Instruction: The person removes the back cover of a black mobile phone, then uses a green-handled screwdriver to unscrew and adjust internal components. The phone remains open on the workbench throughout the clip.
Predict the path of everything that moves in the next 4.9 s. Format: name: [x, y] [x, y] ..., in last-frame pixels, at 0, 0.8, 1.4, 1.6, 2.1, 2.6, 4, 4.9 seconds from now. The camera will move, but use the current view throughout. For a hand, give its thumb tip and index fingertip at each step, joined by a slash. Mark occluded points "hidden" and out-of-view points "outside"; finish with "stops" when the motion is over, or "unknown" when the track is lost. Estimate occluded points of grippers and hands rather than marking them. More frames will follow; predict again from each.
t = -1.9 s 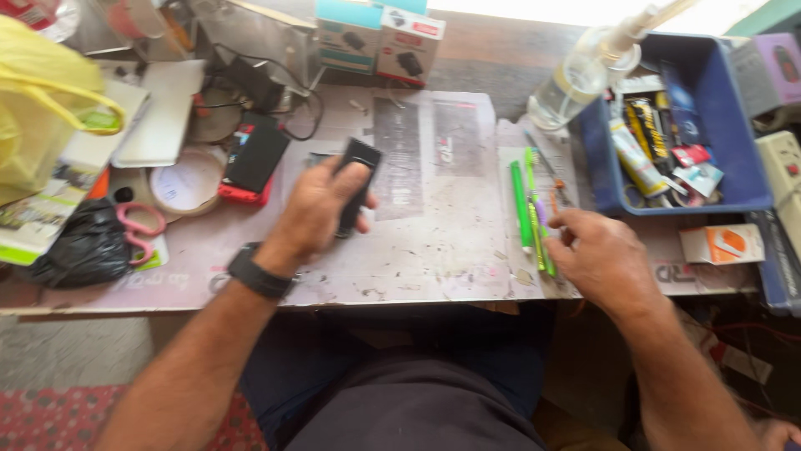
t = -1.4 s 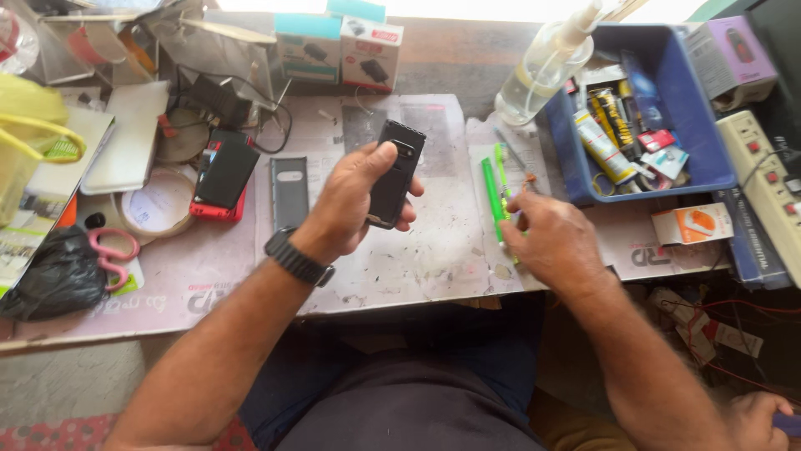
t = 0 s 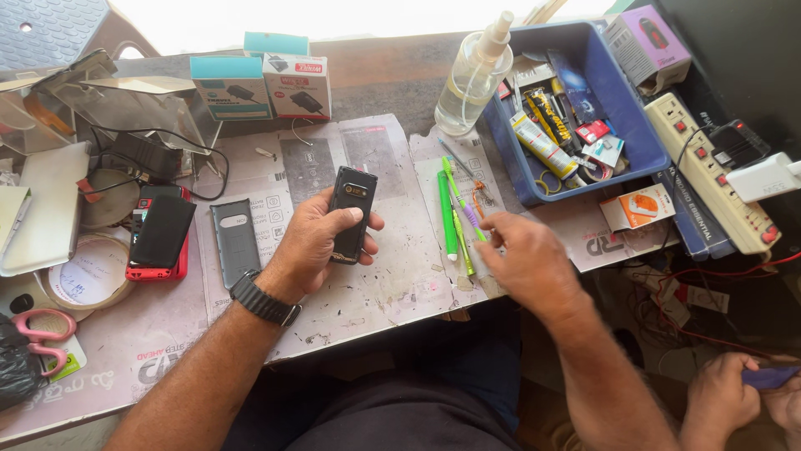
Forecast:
black mobile phone: [350, 215] [349, 214] [352, 212] [358, 213] [370, 222] [371, 219] [369, 220] [369, 248]
green-handled screwdriver: [462, 242] [454, 218] [475, 210] [486, 228] [421, 213] [412, 212] [444, 187] [257, 177]
black phone battery: [348, 238] [345, 233] [349, 230] [353, 228] [364, 239] [365, 236] [364, 237] [266, 230]
left hand: [355, 212]/[365, 196] [338, 201]/[362, 193] [341, 194]/[365, 191] [335, 186]/[371, 192] [355, 198]/[388, 203] [361, 197]/[389, 200] [363, 206]/[384, 201] [379, 203]/[387, 203]
right hand: [481, 240]/[487, 224] [450, 226]/[455, 211] [486, 236]/[473, 224] [485, 234]/[483, 214] [423, 218]/[422, 201] [401, 217]/[406, 203] [444, 185]/[440, 177] [283, 220]/[287, 196]

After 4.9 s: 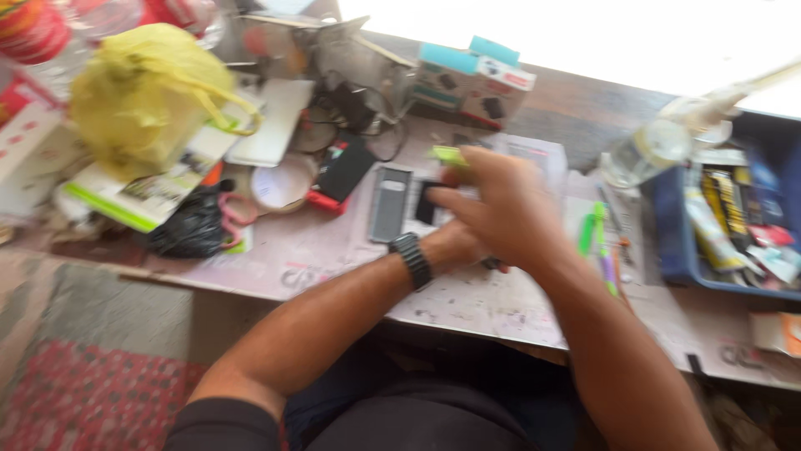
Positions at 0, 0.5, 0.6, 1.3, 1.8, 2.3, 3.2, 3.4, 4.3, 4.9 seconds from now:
black mobile phone: [491, 257] [514, 219] [523, 202] [509, 233] [514, 236] [514, 238] [503, 246] [502, 247] [506, 262] [505, 264]
green-handled screwdriver: [451, 155] [390, 172] [433, 177] [615, 260] [643, 273] [632, 265] [589, 254] [580, 248] [590, 251] [585, 252]
black phone battery: [428, 203] [384, 213] stops
left hand: [520, 220]/[524, 223] [505, 213]/[516, 206] [501, 198]/[519, 203] [478, 167]/[533, 211] [486, 172]/[536, 214] [487, 178]/[537, 221] [510, 260]/[495, 222] [514, 270]/[501, 222] [515, 288]/[497, 246] [513, 291]/[496, 248]
right hand: [445, 200]/[456, 181] [385, 195]/[409, 196] [429, 198]/[452, 207] [594, 270]/[620, 263] [637, 270]/[620, 272] [649, 264]/[642, 259] [574, 258]/[623, 242] [561, 250]/[606, 232] [568, 253]/[620, 241] [569, 254]/[619, 244]

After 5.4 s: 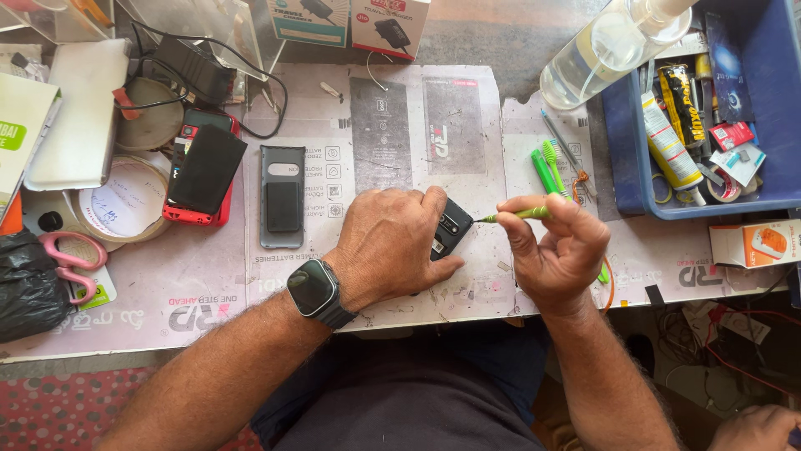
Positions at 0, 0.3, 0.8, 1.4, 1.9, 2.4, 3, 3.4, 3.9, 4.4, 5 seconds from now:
green-handled screwdriver: [521, 214] [504, 222] [487, 219] stops
left hand: [458, 264]/[430, 215] [457, 266]/[430, 215] [457, 266]/[431, 215] [455, 260]/[429, 219] [457, 258]/[446, 198] [457, 259]/[445, 194] [458, 260]/[444, 193] [457, 260]/[444, 193] [458, 260]/[444, 194] [458, 257]/[443, 191] [459, 256]/[435, 207]
right hand: [501, 221]/[546, 201] [487, 227]/[518, 206] [490, 219]/[512, 203] [495, 219]/[512, 201] [488, 217]/[502, 196] [482, 218]/[491, 198] [486, 220]/[493, 203] [488, 220]/[498, 199] [489, 223]/[495, 206] [488, 227]/[490, 210] [481, 221]/[489, 203]

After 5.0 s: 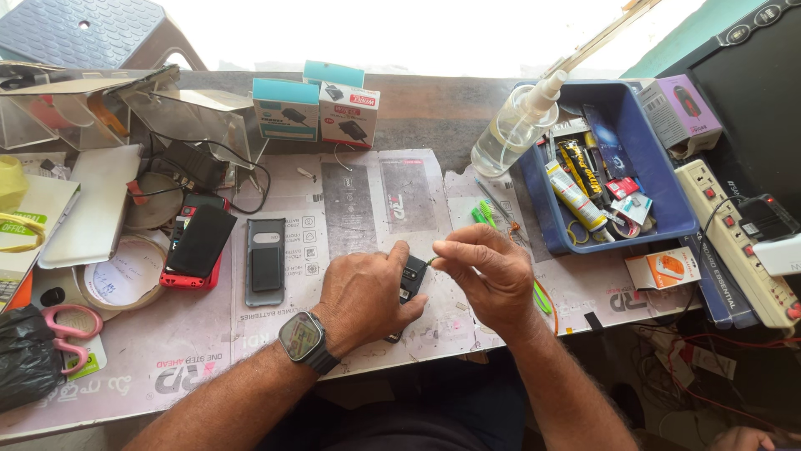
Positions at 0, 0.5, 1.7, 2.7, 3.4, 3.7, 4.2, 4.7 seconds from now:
green-handled screwdriver: [436, 259] [433, 261] [437, 258] [439, 254] [436, 252] [434, 252] [435, 250] [457, 243]
left hand: [422, 301]/[399, 261] [424, 302]/[399, 259] [425, 302]/[400, 257] [425, 298]/[399, 262] [412, 290]/[393, 258] [405, 289]/[392, 247] [403, 289]/[392, 256] [398, 274]/[400, 249]
right hand: [433, 264]/[436, 248] [431, 268]/[434, 249] [442, 258]/[442, 243] [435, 262]/[439, 243] [440, 251]/[440, 234] [437, 254]/[438, 235] [438, 253]/[441, 228] [468, 242]/[481, 220]

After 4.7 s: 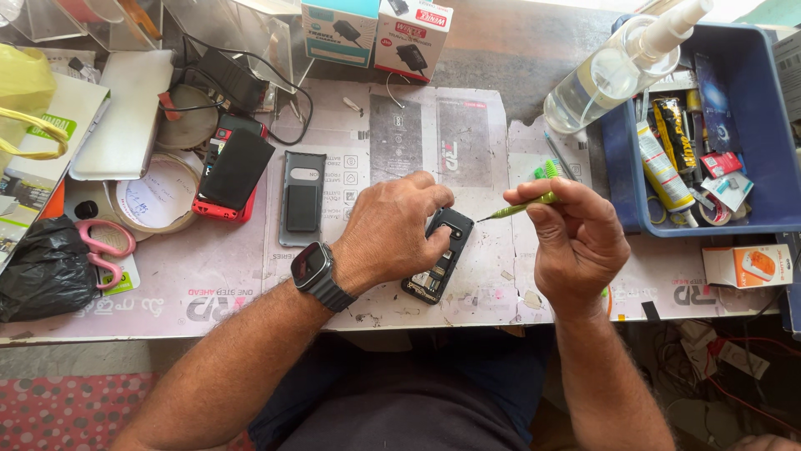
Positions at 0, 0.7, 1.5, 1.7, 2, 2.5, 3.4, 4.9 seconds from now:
green-handled screwdriver: [519, 207] [568, 178] [540, 208] [497, 197] [479, 193] [453, 200] stops
left hand: [442, 231]/[447, 204] [346, 209]/[332, 205] [362, 256]/[351, 234] [441, 292]/[423, 238] [445, 304]/[430, 244] [438, 307]/[430, 242] stops
right hand: [532, 208]/[554, 184] [590, 169]/[624, 152] [559, 197]/[585, 179] [502, 196]/[531, 181] [483, 194]/[507, 175] [459, 202]/[460, 182] [460, 191]/[462, 171] [455, 202]/[455, 181]

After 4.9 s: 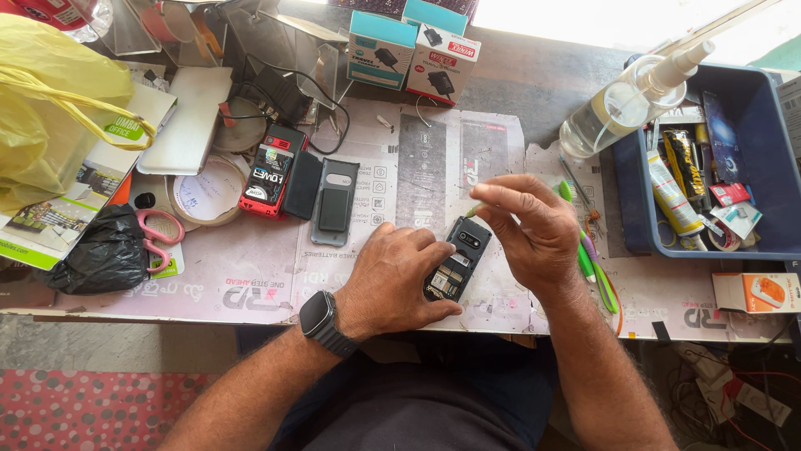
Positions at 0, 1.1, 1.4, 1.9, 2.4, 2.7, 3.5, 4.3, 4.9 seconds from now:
green-handled screwdriver: [477, 209] [481, 205] [481, 205] [481, 206] [477, 211] [482, 209] [536, 211] [494, 249] [472, 246]
left hand: [458, 315]/[449, 253] [458, 315]/[449, 255] [458, 315]/[449, 255] [458, 315]/[449, 255] [458, 315]/[449, 257] [460, 309]/[450, 249] [353, 236]/[342, 242] [446, 314]/[444, 281] [447, 314]/[444, 281]
right hand: [477, 211]/[479, 191] [482, 205]/[484, 182] [478, 206]/[480, 183] [478, 210]/[485, 186] [475, 211]/[477, 193] [488, 205]/[488, 190] [563, 200]/[578, 190] [506, 251]/[530, 235] [478, 249]/[496, 233]

